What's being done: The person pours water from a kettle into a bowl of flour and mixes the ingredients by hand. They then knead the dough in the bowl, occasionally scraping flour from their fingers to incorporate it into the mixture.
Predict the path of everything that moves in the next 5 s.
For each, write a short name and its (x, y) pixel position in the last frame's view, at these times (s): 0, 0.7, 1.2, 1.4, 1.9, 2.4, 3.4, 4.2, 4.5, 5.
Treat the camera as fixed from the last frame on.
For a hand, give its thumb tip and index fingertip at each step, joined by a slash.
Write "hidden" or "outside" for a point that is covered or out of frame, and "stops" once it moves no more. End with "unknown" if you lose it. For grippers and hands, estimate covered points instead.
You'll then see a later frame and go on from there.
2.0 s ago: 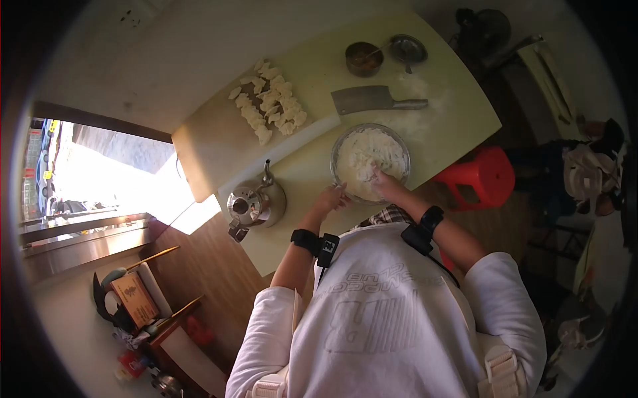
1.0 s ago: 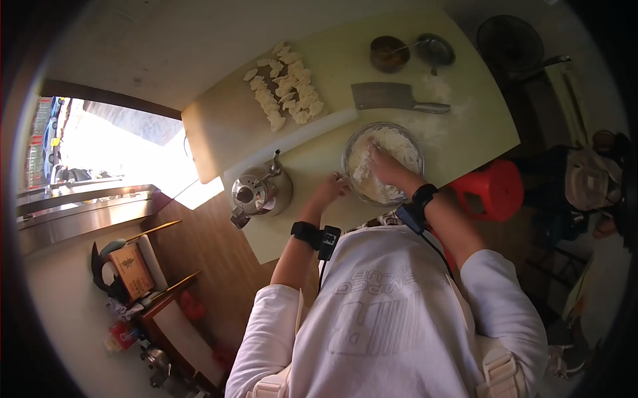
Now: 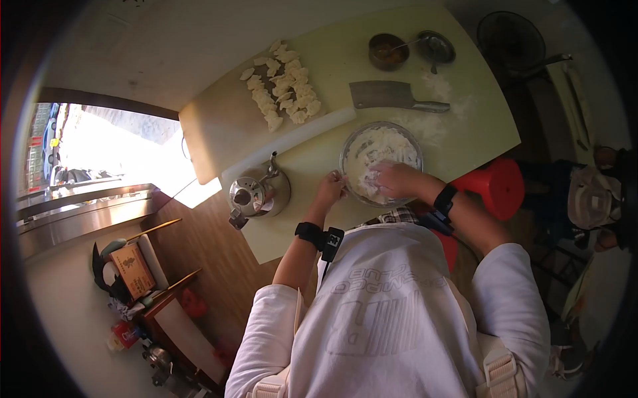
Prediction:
floury white dough: (379, 166) (376, 167) (377, 170) (380, 169) (380, 168) (380, 168) (369, 161) (375, 167) (370, 171) (364, 176)
left hand: (347, 176)/(344, 183) (348, 176)/(345, 182) (347, 178)/(344, 183) (348, 179)/(345, 185) (349, 179)/(346, 185) (348, 177)/(345, 184) (350, 179)/(344, 182) (344, 168)/(338, 166) (344, 168)/(339, 156) (338, 152)/(333, 145)
right hand: (382, 189)/(372, 181) (362, 164)/(366, 144) (380, 189)/(374, 184) (389, 178)/(386, 176) (383, 200)/(377, 178) (388, 170)/(396, 147) (355, 150)/(360, 131) (372, 172)/(372, 146) (356, 163)/(364, 141) (356, 176)/(347, 162)

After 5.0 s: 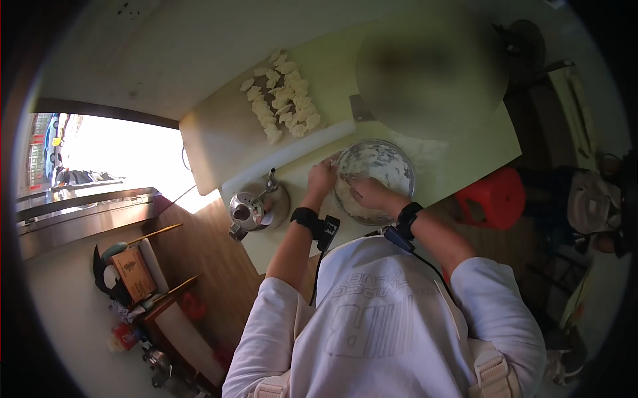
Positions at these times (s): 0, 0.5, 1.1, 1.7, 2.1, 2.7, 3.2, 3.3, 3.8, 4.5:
floury white dough: (362, 191) (355, 192) (348, 188) (350, 186) (351, 186) (349, 187) (350, 180) (352, 180) (351, 187) (354, 182)
left hand: (336, 166)/(332, 159) (328, 191)/(324, 191) (323, 169)/(321, 171) (323, 185)/(323, 184) (323, 185)/(323, 185) (331, 192)/(326, 192) (331, 194)/(325, 194) (330, 195)/(325, 194) (321, 194)/(321, 192) (330, 182)/(329, 175)
right hand: (354, 191)/(345, 177) (349, 194)/(347, 166) (346, 186)/(337, 179) (342, 204)/(340, 176) (337, 196)/(340, 169) (348, 198)/(353, 162) (365, 177)/(366, 176) (368, 177)/(368, 174) (346, 203)/(348, 166) (360, 173)/(364, 172)

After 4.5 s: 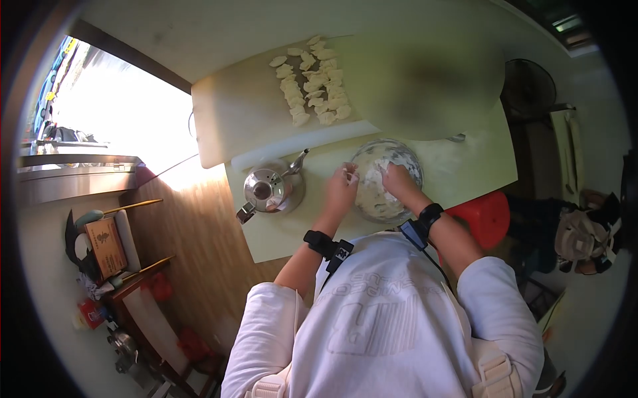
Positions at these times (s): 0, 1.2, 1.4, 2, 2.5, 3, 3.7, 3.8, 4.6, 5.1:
floury white dough: (375, 179) (390, 176) (388, 174) (384, 172) (384, 176) (380, 182) (380, 174) (381, 173) (371, 175) (360, 182)
left hand: (357, 175)/(355, 168) (385, 165)/(381, 173) (395, 179)/(385, 172) (392, 165)/(379, 163) (380, 166)/(373, 175) (388, 207)/(381, 172) (388, 205)/(380, 167) (387, 204)/(379, 166) (361, 182)/(359, 171) (363, 192)/(351, 170)
right hand: (383, 172)/(386, 171) (398, 161)/(390, 165) (398, 160)/(389, 163) (394, 158)/(380, 166) (390, 167)/(393, 170) (388, 190)/(387, 163) (384, 189)/(381, 162) (384, 189)/(381, 161) (363, 195)/(385, 153) (368, 202)/(359, 161)

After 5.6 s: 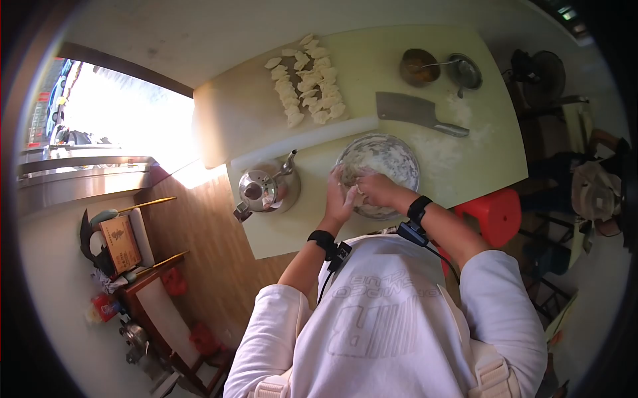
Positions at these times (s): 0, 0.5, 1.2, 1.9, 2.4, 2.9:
floury white dough: (350, 179) (370, 180) (380, 180) (385, 175) (379, 180) (374, 180)
left hand: (355, 188)/(342, 167) (356, 178)/(349, 164) (382, 173)/(376, 165) (395, 171)/(390, 150) (370, 166)/(372, 158) (353, 168)/(355, 165)
right hand: (365, 201)/(359, 189) (380, 185)/(378, 171) (383, 193)/(383, 171) (399, 190)/(398, 182) (392, 192)/(385, 167) (396, 185)/(390, 173)

